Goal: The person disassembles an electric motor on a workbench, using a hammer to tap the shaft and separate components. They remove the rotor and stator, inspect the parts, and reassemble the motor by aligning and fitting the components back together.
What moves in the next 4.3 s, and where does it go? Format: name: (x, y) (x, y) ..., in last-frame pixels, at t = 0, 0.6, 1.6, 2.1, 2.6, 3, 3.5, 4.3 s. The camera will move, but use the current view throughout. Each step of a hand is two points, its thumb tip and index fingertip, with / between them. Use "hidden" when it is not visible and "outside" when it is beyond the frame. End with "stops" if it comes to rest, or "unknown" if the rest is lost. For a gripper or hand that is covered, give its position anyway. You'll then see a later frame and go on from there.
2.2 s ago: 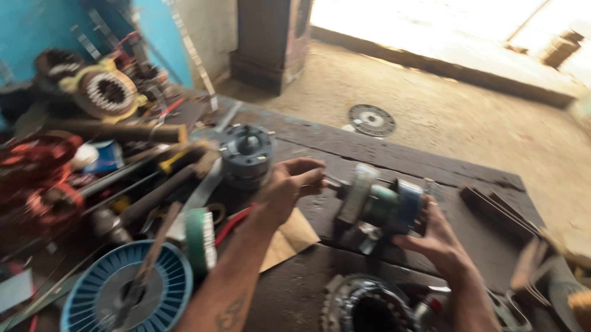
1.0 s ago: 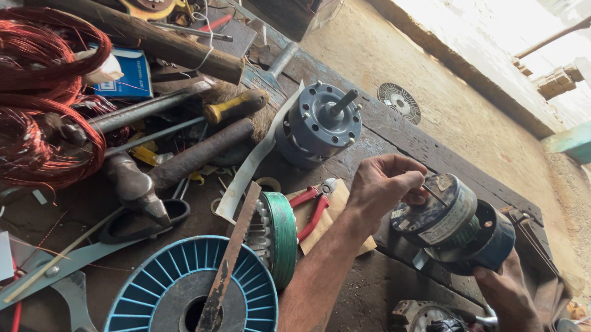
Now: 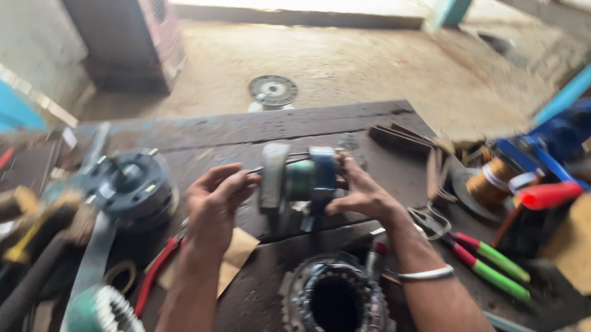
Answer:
blue motor housing with green rotor: (297, 180) (283, 187) (287, 181) (293, 185) (310, 187) (309, 189) (308, 192) (308, 197)
long thin steel bolt: (259, 170) (252, 187) (257, 181) (262, 184) (214, 206) (253, 219) (269, 197) (292, 164)
long thin steel bolt: hidden (366, 143) (372, 136) (380, 145) (366, 154) stops
left hand: (239, 175)/(242, 168) (227, 178)/(231, 173) (235, 172)/(239, 166) (236, 175)/(240, 167) (202, 163)/(208, 152) (274, 162)/(281, 162) (272, 159)/(273, 158) (272, 160)/(273, 162)
right hand: (330, 212)/(329, 154) (357, 155)/(355, 157) (364, 152)/(359, 151) (366, 145)/(360, 150) (352, 152)/(345, 162) (355, 156)/(349, 165) (354, 160)/(352, 161) (354, 160)/(348, 168)

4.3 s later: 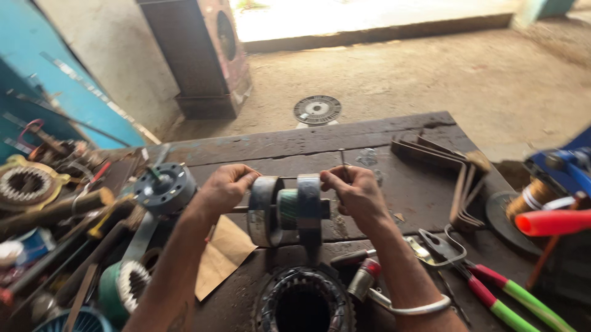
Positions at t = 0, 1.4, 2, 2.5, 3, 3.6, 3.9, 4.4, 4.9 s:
blue motor housing with green rotor: (287, 208) (288, 214) (301, 208) (312, 207) (316, 206) (307, 210) (299, 214) (298, 215) (274, 217)
long thin steel bolt: (344, 164) (341, 157) hidden hidden hidden hidden (351, 157) (354, 154) (345, 156)
left hand: (255, 175)/(261, 178) (235, 185)/(241, 187) (237, 197)/(241, 186) (236, 199)/(240, 186) (236, 199)/(241, 186) (236, 197)/(241, 187) (238, 199)/(243, 188) (240, 196)/(244, 187) (240, 191)/(245, 186)
right hand: (327, 173)/(325, 180) (326, 179)/(324, 179) (350, 167)/(347, 173) (369, 168)/(364, 166) (380, 164)/(369, 165) (362, 171)/(359, 171) (344, 168)/(342, 177) (349, 171)/(342, 178) (329, 159)/(326, 162)

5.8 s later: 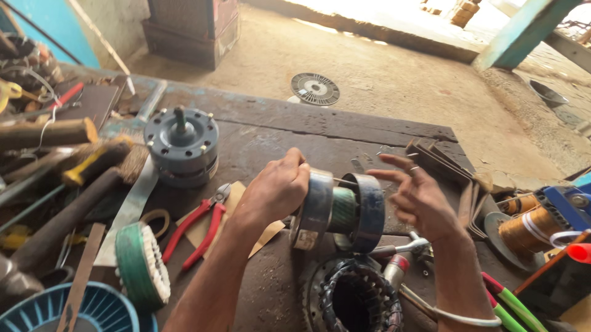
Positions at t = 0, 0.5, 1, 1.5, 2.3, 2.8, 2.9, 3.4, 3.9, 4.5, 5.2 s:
blue motor housing with green rotor: (338, 210) (339, 212) (344, 211) (346, 211) (343, 207) (342, 200) (342, 199) (348, 190) stops
long thin steel bolt: hidden (332, 179) (337, 177) (348, 186) (344, 176) (344, 178) (344, 176) (348, 164) (337, 162) (342, 163) (339, 168)
long thin steel bolt: (404, 180) (388, 187) (396, 187) (394, 188) (388, 184) (390, 178) (391, 178) hidden hidden (396, 182) (392, 178)
left hand: (304, 162)/(302, 166) (300, 162)/(298, 168) (298, 160)/(295, 166) (322, 171)/(313, 162) (321, 249)/(317, 164) (330, 202)/(311, 156) (326, 194)/(311, 154) (324, 187)/(316, 150) (314, 183)/(305, 147) (320, 183)/(313, 145) (341, 172)/(346, 169)
right hand: (392, 191)/(383, 162) (379, 224)/(362, 176) (393, 218)/(370, 177) (391, 217)/(369, 177) (386, 200)/(370, 177) (383, 187)/(368, 180) (383, 184)/(367, 182) (390, 178)/(375, 180) (380, 209)/(370, 173) (378, 215)/(377, 159) (376, 218)/(375, 160)

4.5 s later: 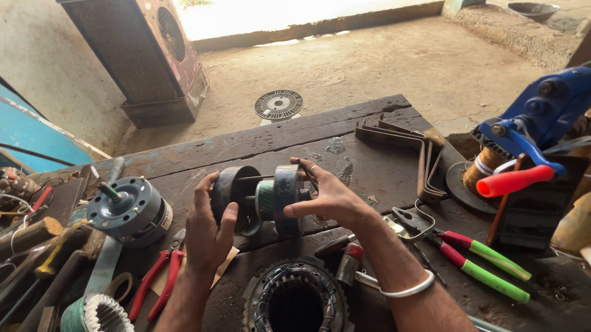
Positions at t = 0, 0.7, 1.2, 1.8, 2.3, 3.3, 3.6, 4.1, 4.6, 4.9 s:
blue motor housing with green rotor: (260, 200) (264, 203) (268, 202) (269, 201) (274, 200) (267, 207) (268, 207) (266, 213) stops
long thin steel bolt: (254, 178) (255, 183) (258, 184) (259, 183) (260, 182) (269, 184) stops
long thin steel bolt: (309, 175) (303, 173) hidden hidden hidden (333, 182) hidden hidden hidden hidden
small steel nut: hidden hidden hidden hidden hidden (329, 197) (319, 193) (299, 185) stops
left hand: (231, 205)/(213, 174) (252, 187)/(257, 182) (262, 189)/(268, 179) (261, 191)/(267, 181) (267, 192)/(269, 177) (265, 187)/(266, 182) (266, 187)/(267, 182) (261, 192)/(263, 183) stops
right hand: (290, 214)/(294, 159) (288, 218)/(292, 161) (290, 225)/(293, 157) (292, 226)/(294, 157) (294, 225)/(296, 158) (337, 184)/(337, 172) (326, 195)/(325, 191) (309, 191)/(303, 183) (304, 188)/(300, 183) (303, 182)/(302, 188)

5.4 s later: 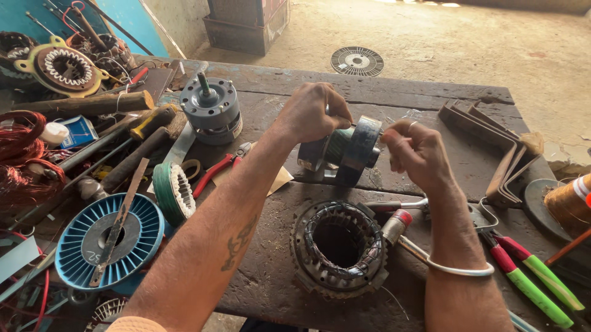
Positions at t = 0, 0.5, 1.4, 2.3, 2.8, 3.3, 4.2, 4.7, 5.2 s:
blue motor housing with green rotor: (341, 148) (341, 150) (340, 149) (340, 149) (339, 149) (338, 147) (341, 138) (344, 119) (347, 116)
left hand: (345, 126)/(349, 119) (346, 127)/(350, 120) (346, 126)/(350, 120) (345, 126)/(349, 120) (344, 127)/(349, 120) (347, 122)/(349, 114) (294, 98)/(295, 88) (316, 139)/(309, 118) (326, 139)/(317, 113)
right hand: (389, 134)/(381, 144) (392, 127)/(381, 146) (390, 130)/(382, 139) (391, 127)/(379, 137) (388, 128)/(378, 144) (396, 118)/(381, 141) (378, 113)/(383, 104) (357, 161)/(391, 100) (358, 141)/(385, 114)

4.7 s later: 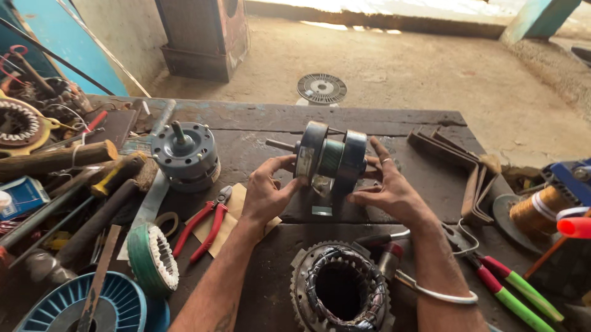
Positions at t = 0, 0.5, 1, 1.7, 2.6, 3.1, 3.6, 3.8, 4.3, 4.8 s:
blue motor housing with green rotor: (331, 159) (333, 154) (331, 168) (336, 173) (319, 163) (302, 171) (297, 176) stops
long thin steel bolt: hidden hidden hidden (385, 191) (340, 206) (246, 149) (248, 150) (252, 152) (247, 149) (245, 148)
left hand: (304, 181)/(295, 158) (315, 180)/(303, 154) (318, 181)/(303, 152) (319, 171)/(302, 151) (323, 193)/(322, 180) (252, 156)/(229, 125) (239, 149)/(226, 136) (240, 148)/(224, 138) (238, 145)/(219, 134) (242, 146)/(219, 132)
right hand: (349, 201)/(373, 137) (347, 180)/(366, 149) (360, 166)/(360, 175) (393, 197)/(397, 194) (331, 174)/(333, 169) (301, 181)/(318, 143) (297, 197)/(307, 161) (299, 198)/(311, 166) (292, 201)/(306, 166) (287, 202)/(299, 163)

